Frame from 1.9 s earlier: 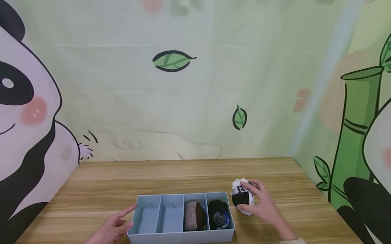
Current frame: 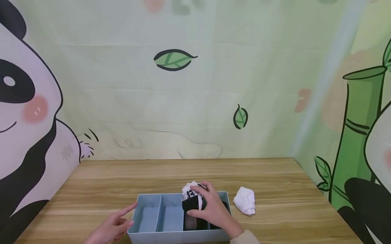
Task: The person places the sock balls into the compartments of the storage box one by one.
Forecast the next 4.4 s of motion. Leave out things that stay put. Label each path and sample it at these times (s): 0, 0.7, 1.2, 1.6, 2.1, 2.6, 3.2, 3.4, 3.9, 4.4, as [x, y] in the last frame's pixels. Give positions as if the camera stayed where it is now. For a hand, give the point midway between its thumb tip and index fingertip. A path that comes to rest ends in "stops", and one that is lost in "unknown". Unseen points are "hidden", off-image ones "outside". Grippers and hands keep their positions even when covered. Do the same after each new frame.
black and white lettered sock ball: [193, 197] [176, 205] [172, 211] [172, 216] stops
right hand: [187, 192] [171, 200] [166, 205] [167, 207] [173, 204] [183, 199] [195, 196] [198, 196] [210, 193] [219, 191]

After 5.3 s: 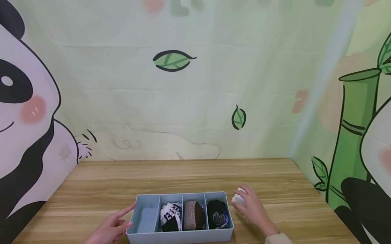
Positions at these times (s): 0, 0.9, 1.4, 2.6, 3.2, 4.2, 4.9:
plain white sock ball: [241, 199] [241, 198] [240, 200] [232, 187] [219, 187] [195, 191] [175, 195]
right hand: [228, 190] [231, 195] [233, 198] [229, 186] [217, 186] [195, 189] [178, 193]

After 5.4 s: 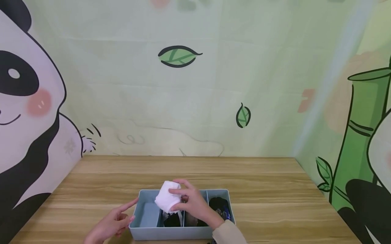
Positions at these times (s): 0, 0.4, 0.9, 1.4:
plain white sock ball: [168, 197] [158, 199] [148, 201] [147, 206]
right hand: [169, 193] [161, 196] [151, 197] [148, 201]

